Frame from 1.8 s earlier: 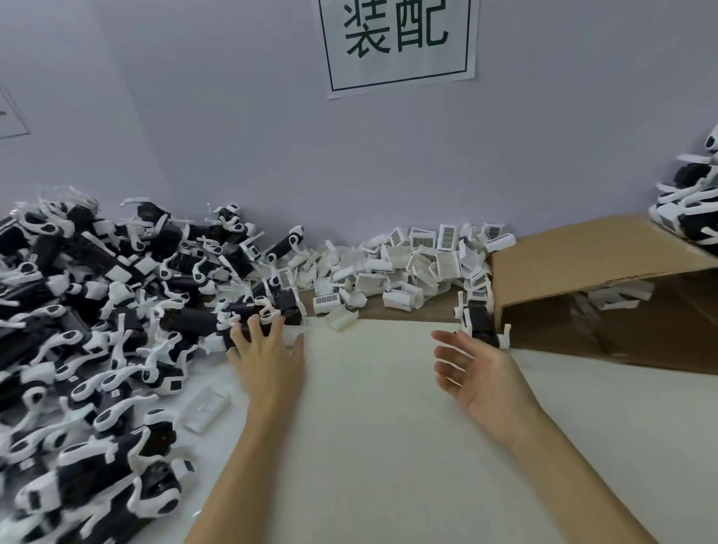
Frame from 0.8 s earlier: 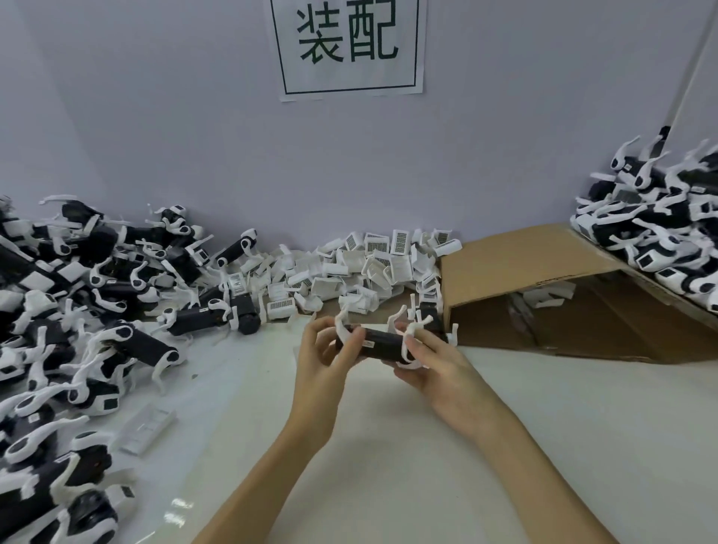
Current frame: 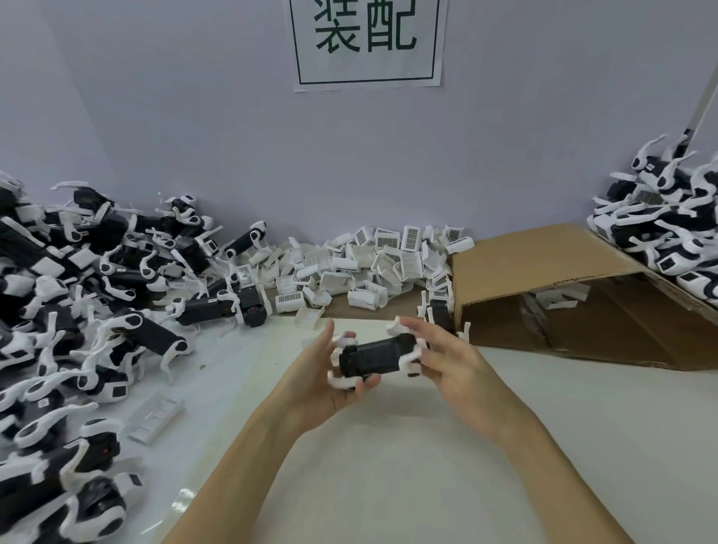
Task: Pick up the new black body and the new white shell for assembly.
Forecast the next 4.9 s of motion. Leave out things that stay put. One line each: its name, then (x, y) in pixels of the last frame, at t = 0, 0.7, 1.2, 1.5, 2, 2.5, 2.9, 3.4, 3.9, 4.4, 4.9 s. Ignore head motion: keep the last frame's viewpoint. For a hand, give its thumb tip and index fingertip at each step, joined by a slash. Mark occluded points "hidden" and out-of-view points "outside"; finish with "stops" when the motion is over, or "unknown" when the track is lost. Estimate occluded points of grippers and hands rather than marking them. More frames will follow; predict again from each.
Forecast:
black robot dog body with white legs: (376, 357) (388, 338) (400, 334) (362, 334) (383, 360) (388, 348) (369, 340) (299, 366) (250, 343) (262, 342) (333, 363)
white plastic shell with barcode: (312, 348) (312, 348) (312, 348) (312, 348) (312, 348) (312, 348) (312, 348) (312, 348) (312, 348) (350, 352) (411, 332)
left hand: (337, 320)/(356, 342) (367, 334)/(366, 326) (379, 338)/(386, 318) (357, 318)/(371, 319) (366, 324)/(381, 337) (373, 328)/(372, 315) (358, 335)/(355, 305) (234, 299)/(288, 335) (185, 320)/(243, 331) (202, 319)/(254, 332) (282, 317)/(322, 346)
right hand: (411, 343)/(401, 321) (415, 338)/(411, 315) (392, 344)/(418, 314) (359, 369)/(376, 312) (389, 381)/(385, 343) (394, 364)/(410, 337) (390, 360)/(400, 323) (309, 406)/(336, 352) (337, 352)/(325, 325) (359, 360)/(361, 349) (413, 333)/(425, 327)

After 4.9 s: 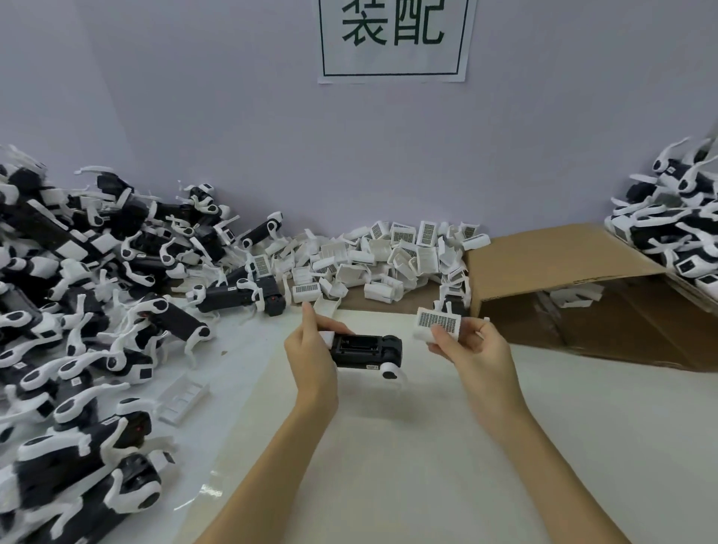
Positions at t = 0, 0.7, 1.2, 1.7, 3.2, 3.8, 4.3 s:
black robot dog body with white legs: (363, 351) (379, 359) (377, 359) (407, 352) (412, 347) (412, 350) (418, 347)
white plastic shell with barcode: (438, 324) (381, 351) (378, 352) (413, 341) (417, 337) (417, 341) (420, 336)
left hand: (307, 306)/(347, 336) (326, 308)/(360, 336) (338, 300)/(367, 332) (398, 326)/(398, 321) (399, 328)/(398, 324) (401, 329)/(401, 322) (397, 329)/(397, 305)
right hand: (437, 326)/(446, 321) (385, 360)/(386, 347) (378, 382)/(373, 342) (398, 368)/(405, 324) (397, 360)/(411, 331) (396, 364)/(405, 323) (431, 328)/(404, 340)

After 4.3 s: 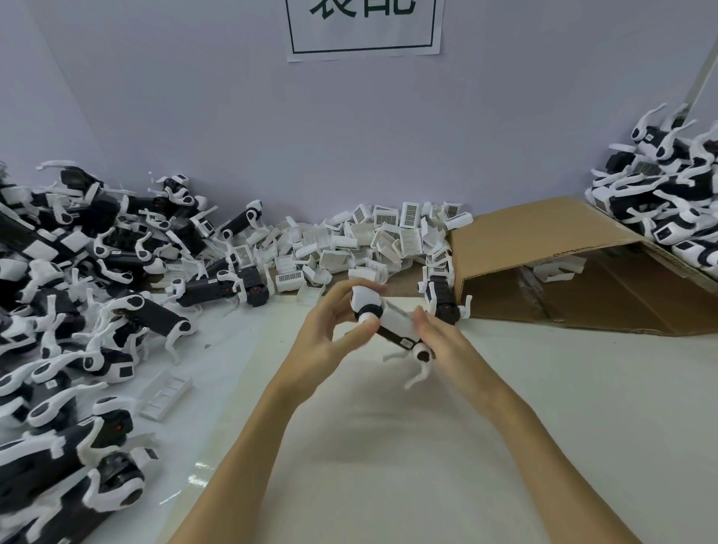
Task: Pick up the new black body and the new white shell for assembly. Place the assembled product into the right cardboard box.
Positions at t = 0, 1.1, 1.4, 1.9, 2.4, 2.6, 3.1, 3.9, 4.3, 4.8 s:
black robot dog body with white legs: (393, 328) (366, 327) (356, 340) (388, 330) (393, 312) (566, 131) (674, 116) stops
white plastic shell with barcode: (398, 317) (369, 321) (360, 332) (395, 321) (394, 305) hidden hidden hidden hidden hidden
black robot dog body with white legs: (205, 292) (205, 292) (205, 292) (205, 292) (205, 292) (205, 292) (205, 292) (246, 274) (369, 309) (392, 316)
left hand: (376, 312)/(376, 288) (348, 290)/(355, 305) (334, 284)/(347, 322) (387, 315)/(370, 325) (321, 282)/(346, 297) (300, 280)/(330, 298) (339, 318)/(340, 325) (292, 280)/(272, 265) (356, 296)/(338, 289) (371, 299)/(359, 293)
right hand: (411, 309)/(386, 323) (371, 352)/(378, 303) (360, 363)/(364, 310) (385, 347)/(391, 304) (403, 328)/(406, 312) (566, 160)/(549, 170) (424, 299)/(396, 308) (400, 313)/(379, 326) (420, 299)/(402, 312) (418, 304)/(419, 297)

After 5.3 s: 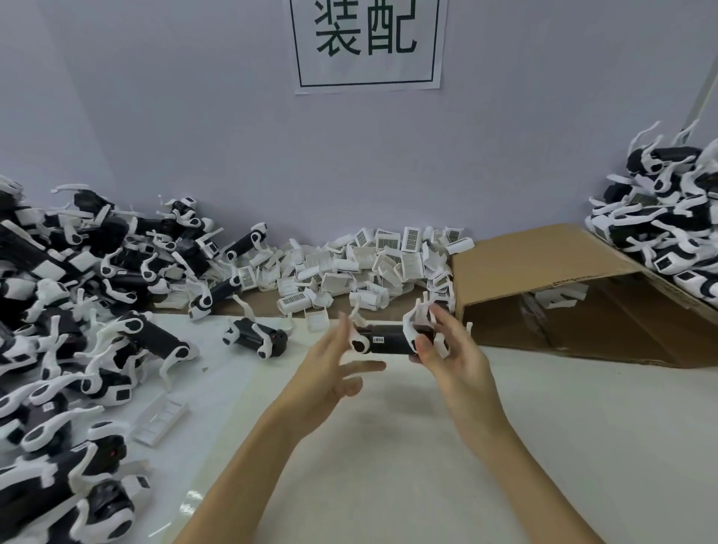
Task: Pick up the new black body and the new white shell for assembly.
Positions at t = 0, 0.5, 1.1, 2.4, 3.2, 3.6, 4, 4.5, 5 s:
black robot dog body with white legs: (390, 339) (378, 352) (388, 339) (376, 348) (330, 362) (273, 347) (265, 343) (278, 350) (309, 357)
white plastic shell with barcode: (317, 320) (317, 320) (317, 320) (317, 320) (317, 320) (317, 320) (317, 306) (323, 308) (377, 338)
left hand: (347, 309)/(369, 325) (364, 338)/(357, 340) (361, 329)/(366, 315) (335, 312)/(358, 313) (284, 301)/(321, 339) (220, 319)/(261, 334) (214, 323)/(253, 331) (231, 321)/(267, 334) (269, 316)/(297, 338)
right hand: (417, 339)/(423, 308) (437, 333)/(409, 330) (417, 340)/(405, 342) (402, 350)/(385, 345) (343, 391)/(359, 336) (340, 349)/(324, 322) (320, 342)/(319, 323) (335, 346)/(314, 320) (368, 344)/(359, 329)

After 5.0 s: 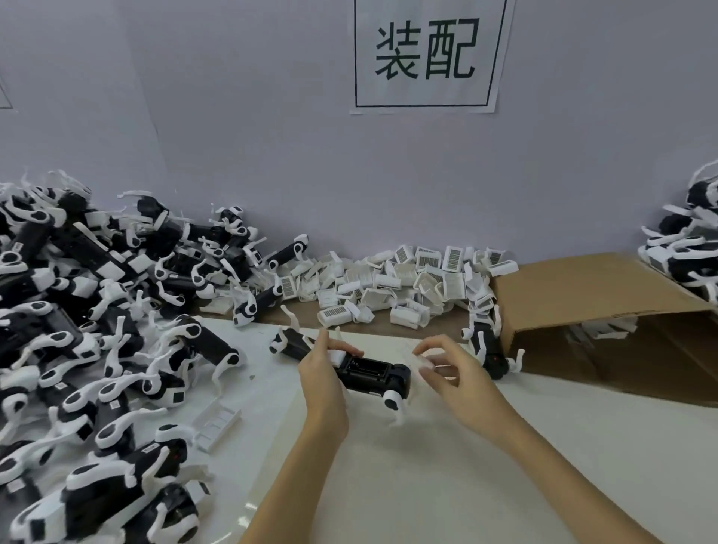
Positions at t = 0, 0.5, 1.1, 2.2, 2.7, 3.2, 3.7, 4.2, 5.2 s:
black robot dog body with white legs: (370, 376) (406, 391) (427, 383) (447, 397) (448, 396) (443, 393) (466, 399) (448, 383) (444, 386)
white plastic shell with barcode: (435, 361) (418, 383) (437, 373) (455, 387) (458, 388) (453, 383) (474, 403) (452, 396) (456, 393)
left hand: (323, 330)/(354, 355) (362, 330)/(382, 361) (418, 337)/(416, 345) (446, 365)/(436, 362) (454, 374)/(441, 362) (444, 365)/(427, 372) (453, 403)/(446, 348) (449, 387)/(440, 356) (455, 389)/(430, 374)
right hand: (420, 365)/(413, 350) (426, 400)/(420, 372) (431, 404)/(434, 360) (438, 404)/(443, 376) (440, 415)/(443, 376) (444, 408)/(452, 375) (459, 411)/(469, 401) (457, 400)/(456, 384) (442, 405)/(449, 364)

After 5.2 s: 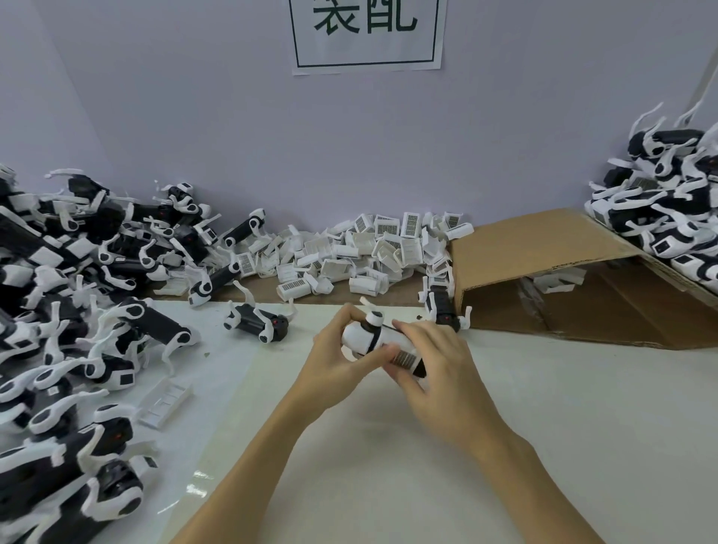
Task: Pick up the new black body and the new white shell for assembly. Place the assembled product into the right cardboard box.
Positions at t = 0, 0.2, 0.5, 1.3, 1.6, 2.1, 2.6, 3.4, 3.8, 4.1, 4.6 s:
black robot dog body with white legs: (387, 344) (390, 350) (382, 344) (389, 347) (386, 348) (368, 350) outside hidden hidden hidden hidden
white plastic shell with barcode: (396, 350) (394, 354) (394, 355) (401, 353) (396, 341) (374, 338) hidden hidden hidden hidden hidden
black robot dog body with white legs: (257, 322) (257, 322) (257, 322) (257, 322) (257, 322) (257, 322) (257, 322) (263, 319) (334, 313) (391, 337) (401, 332)
left hand: (395, 346)/(374, 334) (392, 359)/(372, 338) (394, 337)/(370, 333) (396, 339)/(373, 321) (395, 328)/(362, 340) (362, 315)/(355, 335) (324, 301)/(332, 302) (305, 337)/(280, 329) (343, 323)/(331, 313) (375, 340)/(364, 329) (385, 320)/(374, 323)
right hand: (385, 362)/(393, 324) (394, 364)/(396, 347) (379, 378)/(388, 321) (381, 368)/(388, 322) (391, 371)/(390, 332) (398, 343)/(388, 350) (595, 166)/(544, 189) (423, 324)/(405, 326) (416, 331)/(398, 331) (421, 312)/(392, 325) (424, 314)/(402, 322)

